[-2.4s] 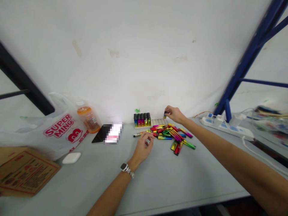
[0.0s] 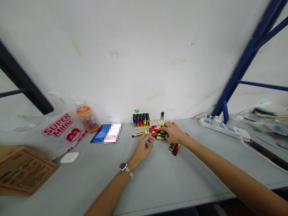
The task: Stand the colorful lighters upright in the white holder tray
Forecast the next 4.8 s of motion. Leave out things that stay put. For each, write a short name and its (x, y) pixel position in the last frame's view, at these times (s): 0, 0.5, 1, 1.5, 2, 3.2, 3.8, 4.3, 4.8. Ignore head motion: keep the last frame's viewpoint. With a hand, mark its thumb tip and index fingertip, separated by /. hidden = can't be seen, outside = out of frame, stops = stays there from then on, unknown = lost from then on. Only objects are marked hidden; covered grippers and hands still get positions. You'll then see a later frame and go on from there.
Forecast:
green-gold gradient lighter: hidden (160, 130) (153, 138) (156, 139) (156, 140) (158, 138) (166, 116) (163, 116) (163, 117)
right hand: (167, 136)/(164, 133) (160, 131)/(159, 130) (150, 136)/(152, 143) (155, 138)/(155, 146) (154, 138)/(156, 147) (154, 136)/(154, 136) (165, 116)/(165, 111) (163, 116)/(163, 113) (164, 116)/(163, 114)

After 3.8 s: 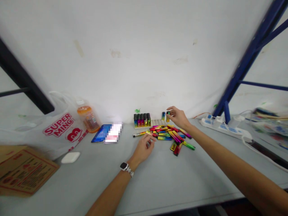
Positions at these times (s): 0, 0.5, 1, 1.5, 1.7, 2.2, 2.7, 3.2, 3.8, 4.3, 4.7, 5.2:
red-gold gradient lighter: hidden hidden hidden hidden hidden hidden hidden (160, 130) (160, 132) (158, 139) stops
right hand: (166, 115)/(166, 111) (164, 116)/(164, 113) (165, 116)/(164, 114) (165, 115)/(164, 115) (165, 116)/(162, 114) (167, 119)/(164, 111) (167, 121)/(165, 113) (161, 132)/(160, 129) (156, 128)/(158, 130) (155, 135)/(157, 143) stops

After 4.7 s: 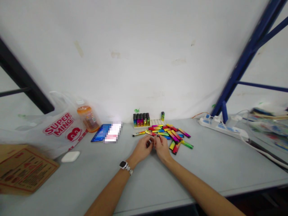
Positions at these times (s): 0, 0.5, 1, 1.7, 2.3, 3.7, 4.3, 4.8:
red-gold gradient lighter: (157, 139) (156, 138) (157, 138) (159, 136) (168, 117) (164, 118) stops
left hand: (153, 143)/(155, 144) (153, 143)/(155, 144) (153, 143)/(155, 144) (153, 142)/(156, 141) (154, 143)/(156, 144) (154, 144)/(156, 144) (155, 143)/(157, 144) (164, 147)/(164, 140)

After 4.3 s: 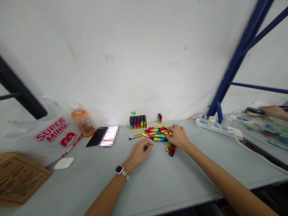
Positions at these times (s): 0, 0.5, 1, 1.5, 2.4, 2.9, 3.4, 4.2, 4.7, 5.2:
red-gold gradient lighter: hidden hidden hidden hidden (157, 132) (158, 136) stops
pile of colorful lighters: (163, 136) (168, 135) (172, 135) (159, 139) (156, 142) stops
left hand: (151, 145)/(153, 147) (160, 149)/(160, 142) (182, 152)/(175, 131) (164, 148)/(163, 136) (153, 137)/(154, 134) (153, 135)/(154, 138) (157, 137)/(156, 138) stops
right hand: (167, 133)/(168, 133) (163, 139)/(163, 131) (172, 131)/(168, 128) (161, 135)/(158, 132) (158, 133)/(156, 131) (159, 127)/(157, 138) (161, 129)/(158, 137) (161, 130)/(157, 136) (160, 131)/(158, 139) (160, 131)/(156, 135)

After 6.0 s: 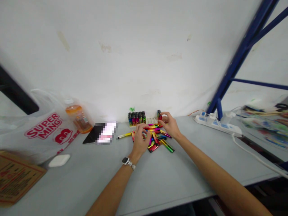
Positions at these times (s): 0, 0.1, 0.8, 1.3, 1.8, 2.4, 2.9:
magenta gradient lighter: (167, 135) (167, 135) (167, 135) (167, 135) (167, 135) (168, 132) (156, 127)
left hand: (149, 131)/(150, 127) (149, 131)/(150, 129) (151, 133)/(152, 132) (151, 133)/(153, 133) (148, 132)/(149, 131) (158, 136)/(160, 136) (148, 129)/(150, 129)
right hand: (159, 121)/(160, 115) (161, 119)/(161, 114) (162, 118)/(161, 116) (161, 116)/(160, 114) (164, 122)/(162, 117) (167, 134)/(168, 134) (153, 126)/(155, 125)

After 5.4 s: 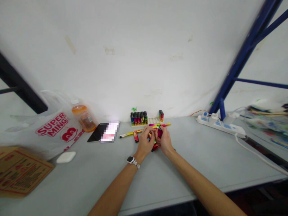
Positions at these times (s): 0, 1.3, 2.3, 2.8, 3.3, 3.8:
magenta gradient lighter: (160, 133) (165, 117) (163, 118) stops
right hand: (160, 126)/(158, 136) (164, 118)/(166, 115) (164, 117)/(163, 116) (165, 121)/(162, 114) (166, 124)/(164, 113) (171, 130)/(165, 124)

